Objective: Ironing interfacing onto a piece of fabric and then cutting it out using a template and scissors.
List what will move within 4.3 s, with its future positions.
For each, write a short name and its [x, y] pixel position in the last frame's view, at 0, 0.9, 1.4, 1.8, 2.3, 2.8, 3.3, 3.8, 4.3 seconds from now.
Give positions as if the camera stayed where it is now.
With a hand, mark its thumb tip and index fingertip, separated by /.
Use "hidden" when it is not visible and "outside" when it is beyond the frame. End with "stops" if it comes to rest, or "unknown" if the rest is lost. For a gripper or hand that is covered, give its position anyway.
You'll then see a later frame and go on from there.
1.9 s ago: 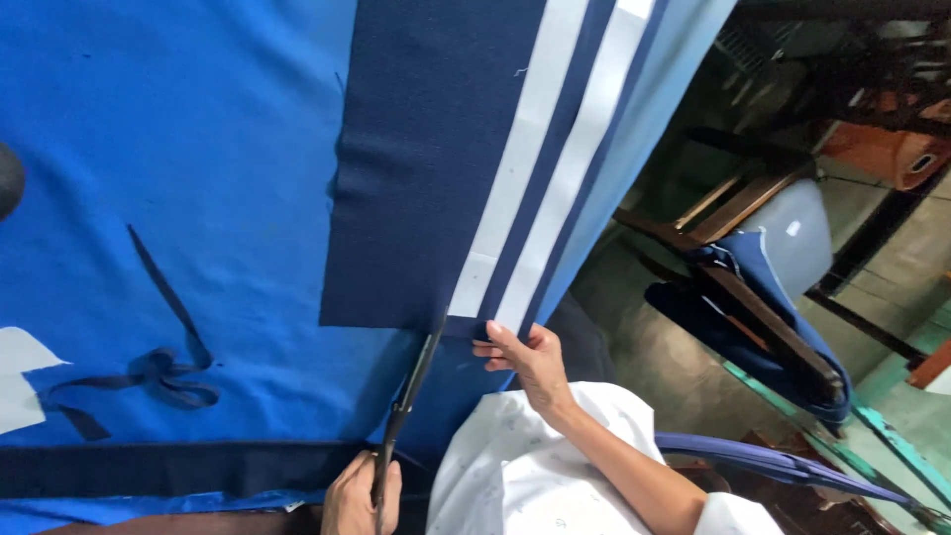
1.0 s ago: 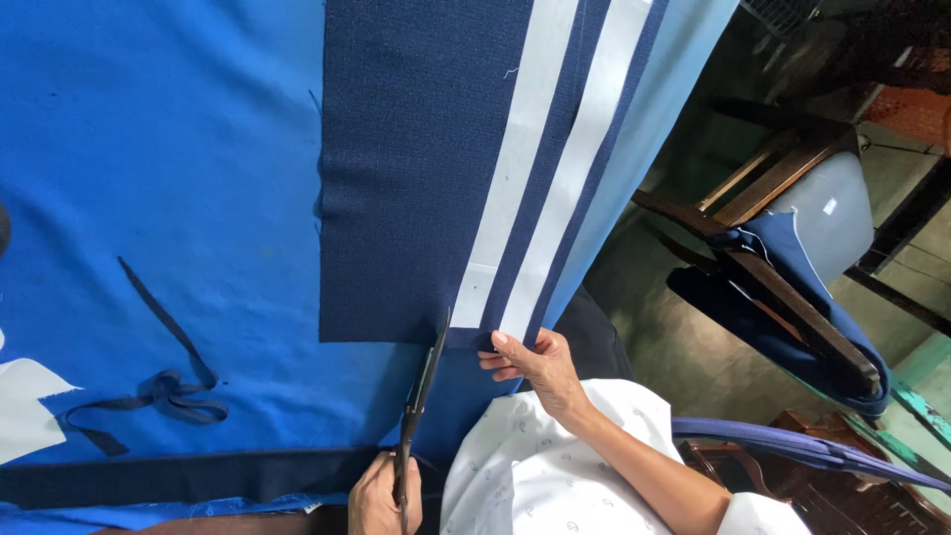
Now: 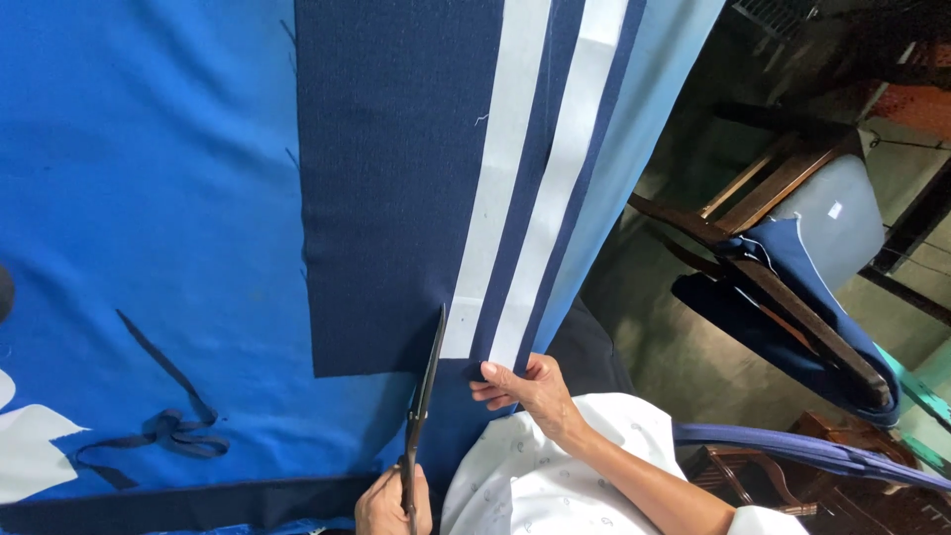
large tailor's scissors: [418, 415] [428, 383] [434, 361] [438, 352] [441, 333] [444, 317] [457, 270] [466, 233] [478, 164]
plain navy fabric piece: [394, 171] [387, 120] [389, 89] [391, 90] [382, 83] [379, 66] [392, 49] [395, 55] [401, 24]
navy strip with round-tipped white interfacing: [508, 126] [504, 87] [506, 61] [507, 63] [501, 67] [498, 70] [504, 66] [505, 79] [514, 53]
navy strip with square-ended white interfacing: [574, 134] [576, 101] [580, 75] [579, 81] [569, 92] [563, 106] [566, 112] [563, 133] [570, 123]
left hand: [415, 466]/[418, 467] [434, 428]/[432, 430] [447, 404]/[445, 413] [448, 394]/[449, 411] [452, 376]/[453, 398] [458, 361]/[459, 384] [478, 317]/[478, 331] [492, 278]/[488, 295] [499, 207]/[505, 240]
right hand: [487, 367]/[481, 349] [482, 367]/[473, 359] [526, 304]/[539, 333] [552, 244]/[567, 274] [543, 244]/[576, 280] [541, 243]/[584, 282] [537, 246]/[579, 283] [536, 255]/[557, 279] [546, 238]/[566, 259]

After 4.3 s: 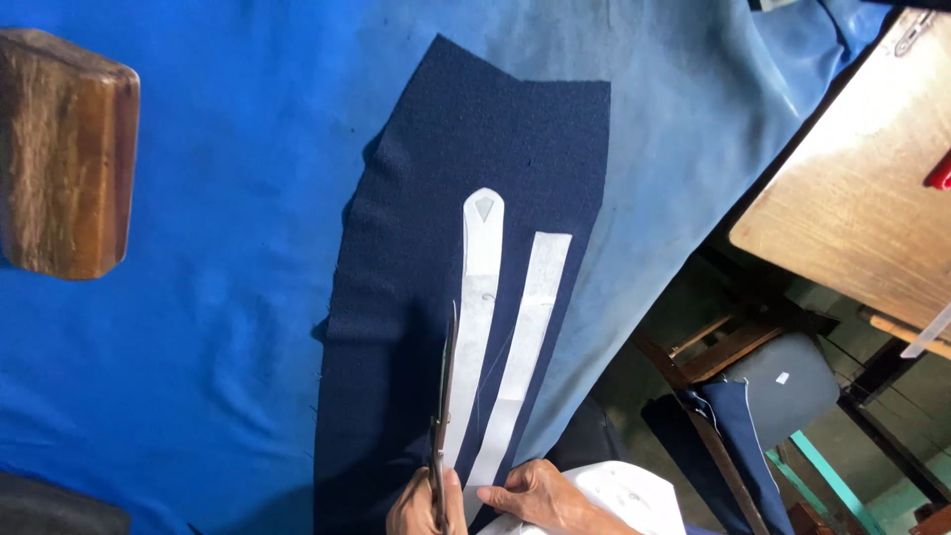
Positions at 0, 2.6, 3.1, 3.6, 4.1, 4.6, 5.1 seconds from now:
large tailor's scissors: [440, 424] [614, 344] [741, 224] [747, 155] [739, 150] [715, 154] [678, 158]
plain navy fabric piece: [394, 334] [371, 415] [386, 406] [393, 387] [394, 372] stops
navy strip with round-tipped white interfacing: [468, 364] [454, 423] [448, 453] [459, 441] [457, 424] stops
navy strip with square-ended white interfacing: [517, 374] [507, 388] [507, 411] [516, 405] [514, 400] [514, 403] [510, 416]
left hand: [447, 472]/[451, 488] [661, 398]/[639, 386] [833, 273]/[854, 269] [852, 154]/[882, 159] [818, 161]/[865, 184] [805, 148]/[851, 200] [772, 155]/[800, 163]
right hand: [480, 491]/[493, 506] [685, 215]/[663, 215] [639, 140]/[646, 179] [619, 146]/[672, 163] [617, 141]/[669, 155] [622, 140]/[667, 157] [626, 142]/[698, 146]

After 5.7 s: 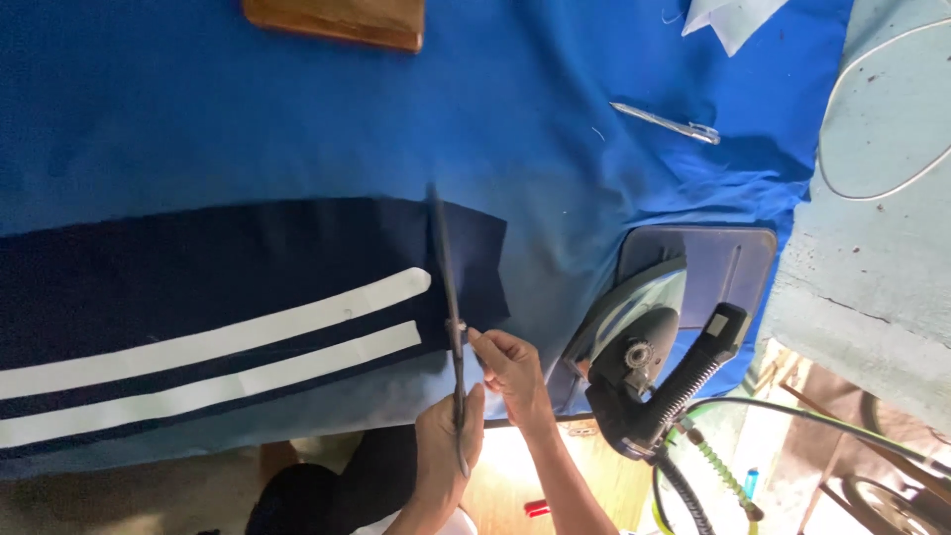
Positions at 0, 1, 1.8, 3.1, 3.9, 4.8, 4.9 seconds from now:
large tailor's scissors: [455, 330] [60, 362] outside outside outside outside outside
plain navy fabric piece: [193, 275] [122, 269] [93, 248] stops
navy strip with round-tipped white interfacing: [186, 351] outside outside outside [68, 377] [127, 364] [134, 361]
navy strip with square-ended white interfacing: [193, 400] [50, 438] [50, 438] [66, 425] [85, 420] [110, 416] [115, 414]
left hand: [480, 388]/[483, 412] [58, 449]/[75, 456] outside outside outside outside outside
right hand: [473, 336]/[490, 369] [176, 248]/[268, 211] [60, 462]/[53, 480] outside outside outside outside

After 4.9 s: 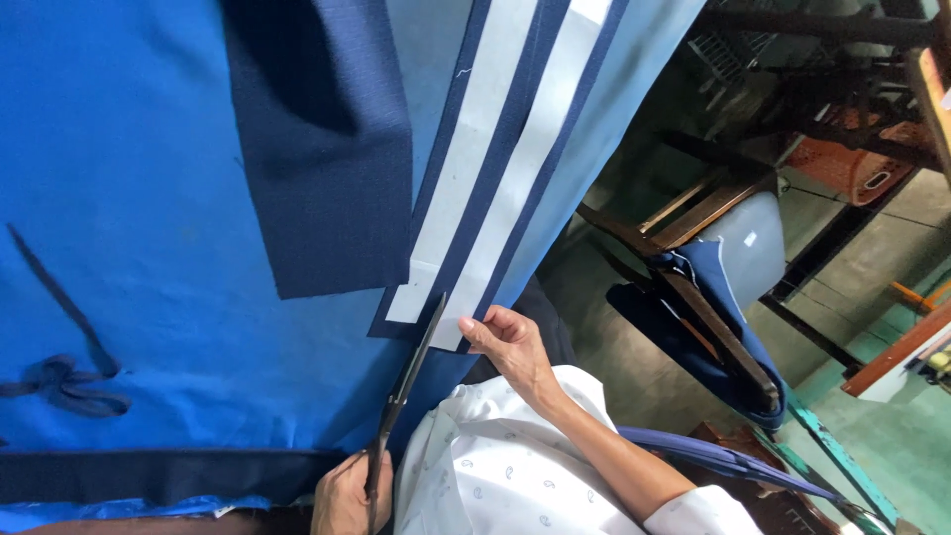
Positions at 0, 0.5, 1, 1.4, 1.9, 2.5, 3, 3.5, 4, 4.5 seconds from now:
large tailor's scissors: [397, 400] [408, 385] [417, 369] [427, 354] [436, 339] [445, 324] [453, 303] [465, 279] [481, 255] [487, 235]
navy strip with round-tipped white interfacing: [483, 104] [493, 70] [506, 35] [511, 6] outside outside outside outside outside outside
navy strip with square-ended white interfacing: [542, 126] [553, 98] [567, 65] [576, 33] [586, 17] outside outside outside outside outside
left hand: [385, 455]/[385, 465] [404, 440]/[402, 443] [416, 417]/[411, 425] [428, 402]/[421, 411] [439, 387]/[431, 397] [456, 363]/[444, 376] [461, 349]/[454, 364] [475, 327]/[465, 344] [483, 295]/[483, 319] [500, 280]/[492, 301]
right hand: [465, 323]/[467, 339] [465, 326]/[463, 334] [488, 292]/[490, 303] [511, 253]/[511, 263] [508, 253]/[515, 270] [545, 193]/[538, 202] [559, 155]/[557, 180] [584, 96]/[586, 130] [587, 76]/[601, 113] [612, 30]/[608, 62]

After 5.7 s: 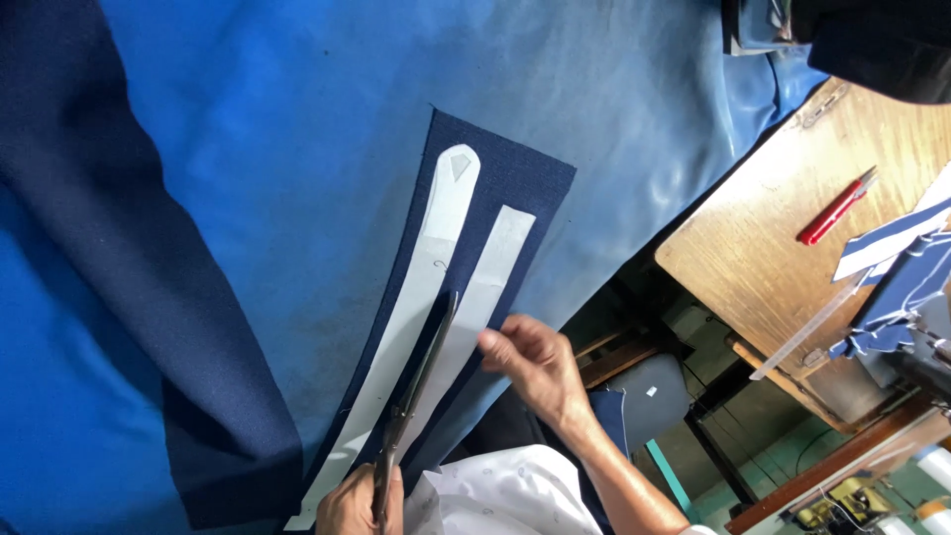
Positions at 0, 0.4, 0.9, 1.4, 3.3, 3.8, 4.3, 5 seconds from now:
large tailor's scissors: [401, 415] [413, 391] [420, 375] [427, 365] hidden outside outside outside
navy strip with round-tipped white interfacing: [404, 327] [404, 327] [404, 327] [404, 327] [404, 327] [404, 327] [404, 327] [368, 331]
navy strip with square-ended white interfacing: [456, 345] [459, 346] [457, 347] [457, 347] [680, 277] [734, 313] [758, 324] [793, 320]
left hand: [399, 466]/[396, 488] [414, 445]/[402, 461] [426, 432]/[411, 457] [431, 419]/[419, 440] unknown
right hand: [485, 341]/[488, 346] [502, 306]/[511, 320] [500, 306]/[512, 323] [498, 306]/[512, 325] [887, 289]/[880, 287] [811, 335]/[842, 309] [818, 304]/[820, 296] [855, 298]/[835, 309]

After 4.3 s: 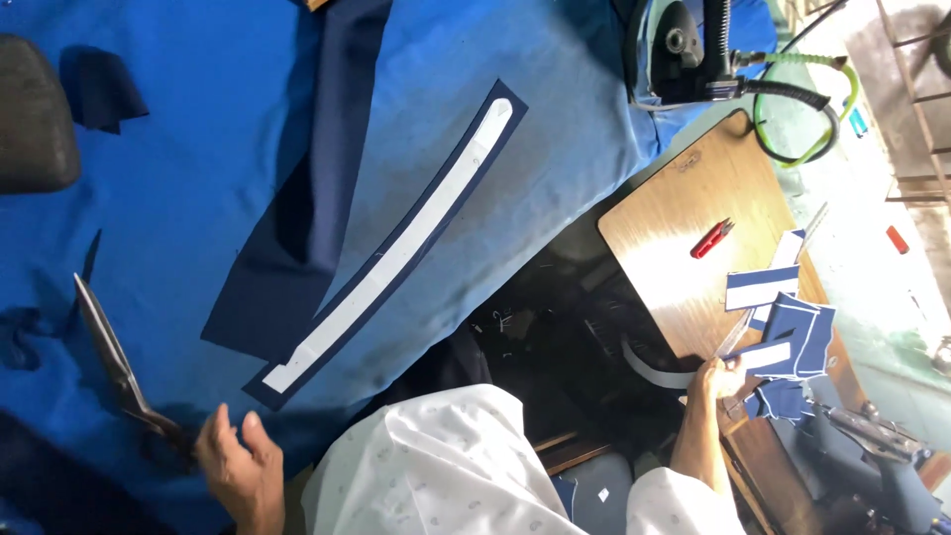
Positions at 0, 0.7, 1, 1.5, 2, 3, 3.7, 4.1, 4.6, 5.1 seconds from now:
navy strip with round-tipped white interfacing: [404, 250] [391, 257] [383, 264] [381, 271] [397, 259] outside outside stops
navy strip with square-ended white interfacing: [687, 380] [714, 372] [877, 351] [770, 291] [699, 270] [681, 255] stops
wooden block: [318, 3] [318, 3] [318, 3] [318, 3] [318, 3] [318, 3] [313, 0] [123, 205] outside hidden
steam iron: [687, 48] [687, 48] [687, 48] [687, 48] [687, 48] [687, 48] [683, 44] [679, 56] [611, 94] [578, 73]
left hand: [250, 416]/[224, 409] [258, 388]/[232, 392] [250, 392]/[242, 392] [264, 389]/[242, 401] [262, 375]/[244, 382] unknown
right hand: [728, 361]/[729, 356] [750, 351]/[742, 369] [876, 374]/[886, 383] [765, 286]/[767, 277] [689, 258]/[695, 246] [502, 119]/[540, 85] [683, 14]/[729, 14] [678, 22]/[695, 65] [599, 70]/[630, 93] [400, 107]/[435, 95]

